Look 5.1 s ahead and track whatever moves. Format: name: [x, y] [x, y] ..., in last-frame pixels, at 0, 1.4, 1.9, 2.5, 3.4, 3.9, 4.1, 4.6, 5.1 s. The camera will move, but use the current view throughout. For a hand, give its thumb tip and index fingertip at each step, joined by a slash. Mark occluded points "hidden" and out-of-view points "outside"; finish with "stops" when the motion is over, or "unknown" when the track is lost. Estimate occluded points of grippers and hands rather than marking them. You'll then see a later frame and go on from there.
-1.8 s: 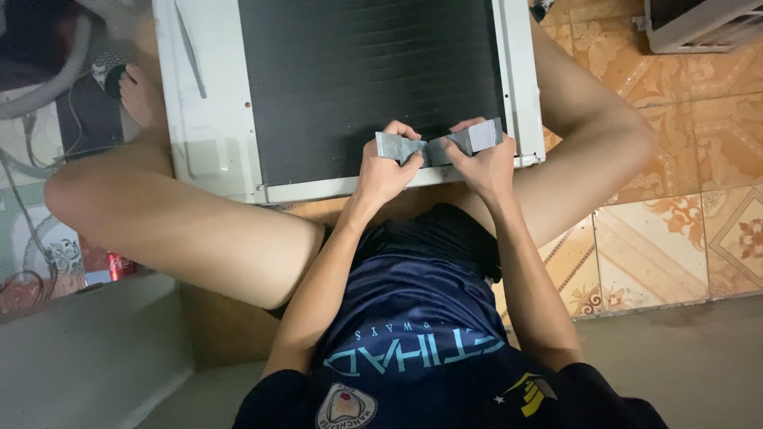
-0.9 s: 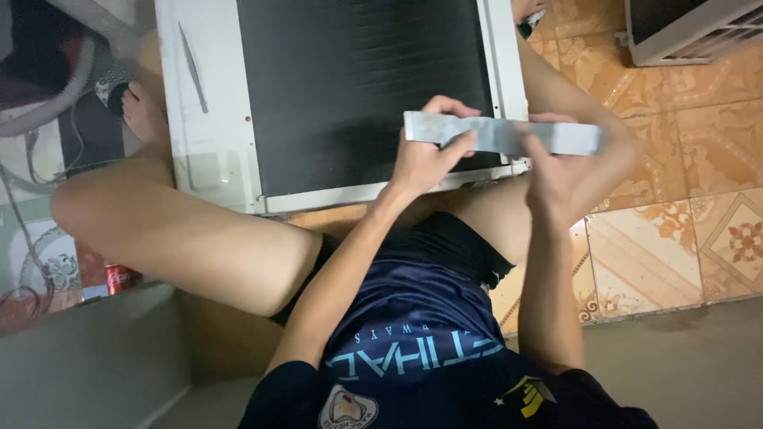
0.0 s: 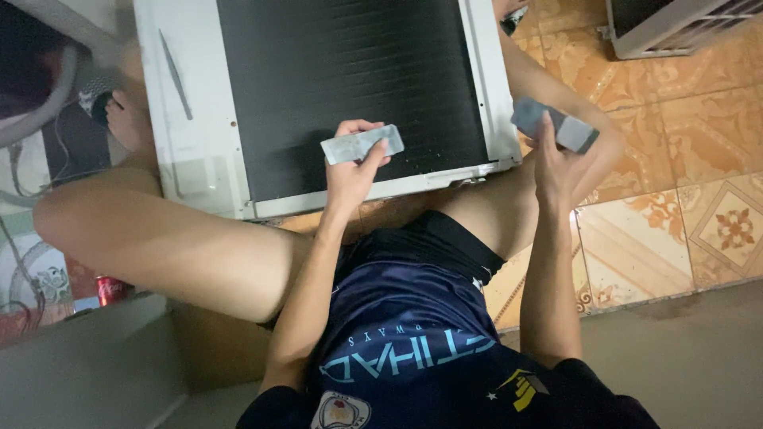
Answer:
small gray metal scraper plate: [362, 144] [397, 155] stops
gray metal scraper plate with white label: [554, 125] [482, 137] [483, 135] [487, 135] stops
left hand: [386, 144]/[373, 129] [418, 157]/[408, 145] stops
right hand: [535, 122]/[555, 119] [466, 133]/[478, 153] [461, 135]/[476, 152] [467, 129]/[483, 150] [466, 133]/[488, 153] [477, 134]/[496, 152] [476, 136]/[491, 149] [470, 139]/[491, 153] [469, 138]/[492, 154]

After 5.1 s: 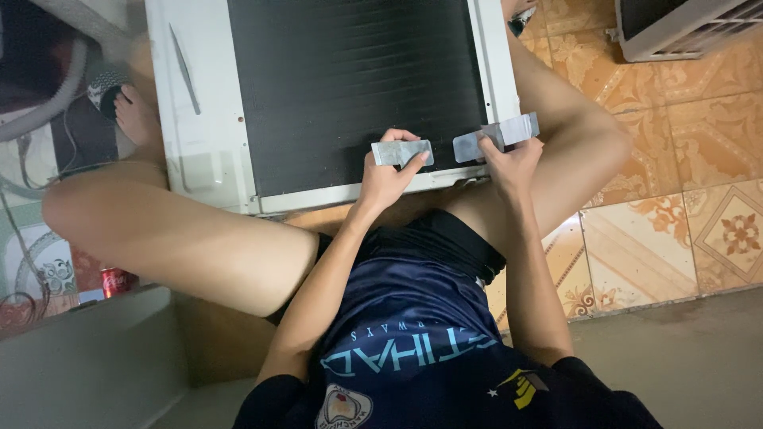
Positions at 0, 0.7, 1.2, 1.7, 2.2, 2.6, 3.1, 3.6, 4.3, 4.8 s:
gray metal scraper plate with white label: [496, 137] [483, 128] [481, 128] [480, 128] [482, 127] [482, 128] [482, 128] [483, 128] [482, 129] [474, 132]
right hand: [475, 136]/[497, 152] [466, 125]/[482, 148] [464, 122]/[480, 151] [465, 123]/[477, 151] [467, 122]/[477, 144] [468, 122]/[483, 153] [467, 124]/[478, 146] [468, 122]/[477, 146] [469, 125]/[481, 151] [456, 126]/[467, 152]

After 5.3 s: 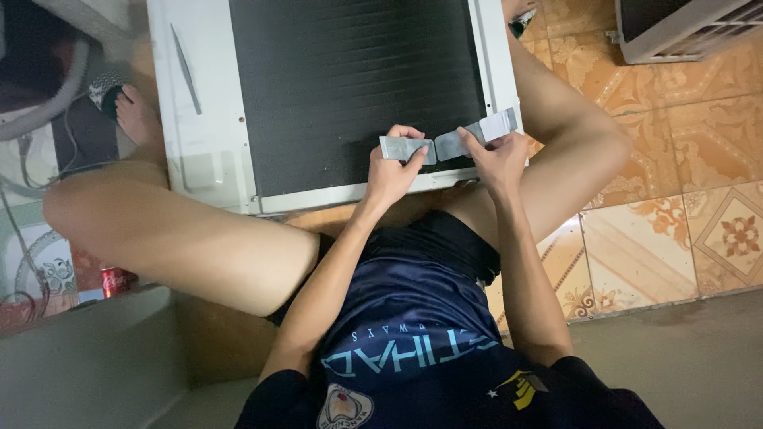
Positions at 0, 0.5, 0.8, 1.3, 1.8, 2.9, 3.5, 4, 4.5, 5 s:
small gray metal scraper plate: [407, 149] [406, 147] [408, 148] [416, 143] [399, 141] [392, 146] [388, 145] [382, 145] [392, 149] [385, 148]
gray metal scraper plate with white label: [476, 133] [475, 134] [475, 135] [475, 136] [491, 133] [467, 136] [439, 136] [452, 140] [480, 133] [473, 133]
left hand: [424, 151]/[418, 140] [423, 148]/[417, 138] [424, 151]/[420, 137] [428, 150]/[424, 137] [415, 144]/[411, 132] [406, 144]/[402, 136] [406, 144]/[400, 135] [399, 144]/[393, 133] [411, 149]/[404, 138] [405, 149]/[399, 137]
right hand: [459, 130]/[477, 158] [461, 131]/[492, 162] [460, 132]/[490, 163] [462, 130]/[488, 167] [474, 129]/[493, 158] [454, 132]/[476, 160] [435, 143]/[440, 135] [440, 147]/[457, 165] [466, 125]/[467, 147] [455, 127]/[473, 167]

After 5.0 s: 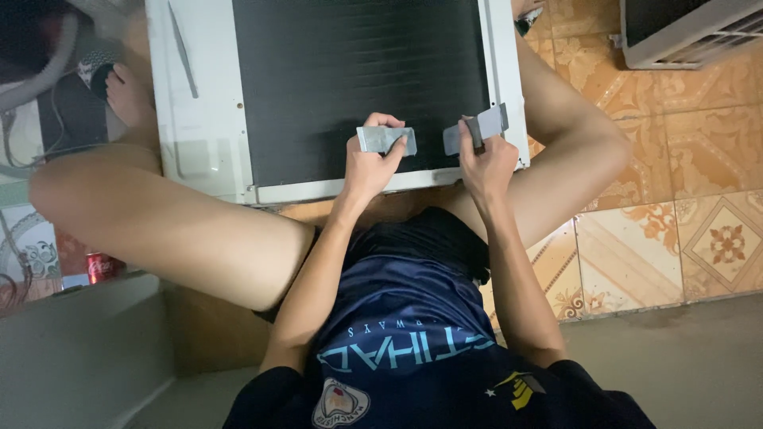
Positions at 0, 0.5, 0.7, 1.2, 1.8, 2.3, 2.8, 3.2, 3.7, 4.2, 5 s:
small gray metal scraper plate: [386, 139] [386, 144] [385, 144] [386, 145] [385, 145] [386, 145] [386, 144] [385, 144] [378, 135] [378, 130] [342, 126]
gray metal scraper plate with white label: [476, 129] [453, 136] [450, 138] [448, 139] [447, 139] [448, 139] [449, 136] [447, 135] [477, 130] [479, 127] [461, 114]
left hand: [406, 141]/[401, 129] [401, 153]/[399, 137] [400, 151]/[398, 138] [400, 150]/[398, 137] [402, 151]/[399, 138] [402, 151]/[399, 137] [402, 151]/[399, 137] [402, 150]/[399, 137] [398, 134]/[390, 121] [393, 123]/[387, 113] [366, 121]/[347, 112]
right hand: [458, 121]/[474, 163] [426, 133]/[455, 171] [426, 137]/[453, 169] [426, 138]/[459, 169] [422, 139]/[459, 171] [425, 138]/[448, 168] [422, 131]/[452, 168] [422, 131]/[454, 168] [463, 119]/[463, 118] [463, 122]/[467, 113] [447, 111]/[460, 95]

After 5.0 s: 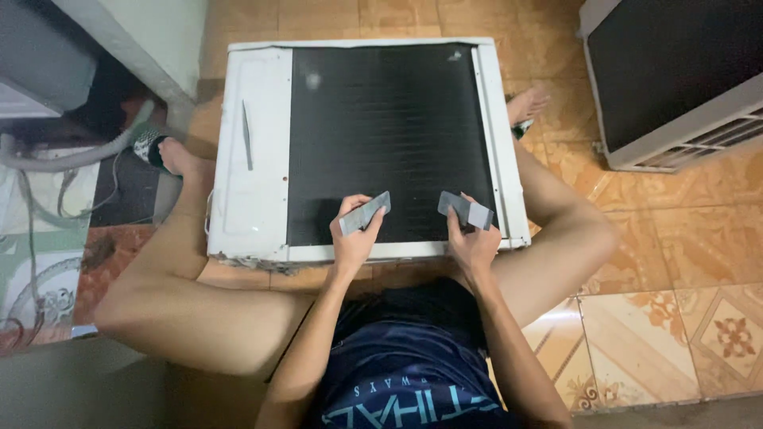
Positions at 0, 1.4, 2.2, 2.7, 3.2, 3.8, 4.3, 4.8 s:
small gray metal scraper plate: [365, 212] [366, 213] [369, 209] [368, 199] [357, 173] [360, 165] [366, 165] [369, 162]
gray metal scraper plate with white label: [465, 210] [424, 216] [431, 214] [430, 197] [435, 166] [429, 166] stops
left hand: [385, 210]/[370, 202] [381, 199]/[383, 184] [386, 198]/[386, 190] [384, 197]/[382, 194] [382, 178]/[366, 161] [382, 169]/[365, 161] [382, 175]/[359, 149] [387, 174]/[366, 150]
right hand: [453, 207]/[464, 195] [420, 204]/[417, 200] [418, 208]/[419, 198] [415, 192]/[418, 191] [420, 169]/[413, 178] [405, 171]/[416, 179] stops

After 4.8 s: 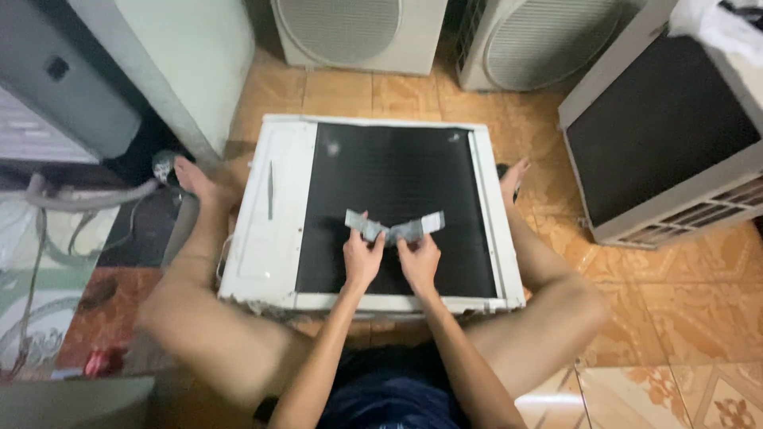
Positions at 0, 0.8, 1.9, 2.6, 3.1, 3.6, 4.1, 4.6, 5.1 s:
left hand: [383, 236]/[365, 215] [382, 225]/[365, 219] [375, 219]/[372, 231] [386, 223]/[372, 227] [388, 223]/[373, 225] [391, 224]/[374, 226] [382, 225]/[367, 212] [383, 221]/[369, 225] [382, 225]/[362, 221]

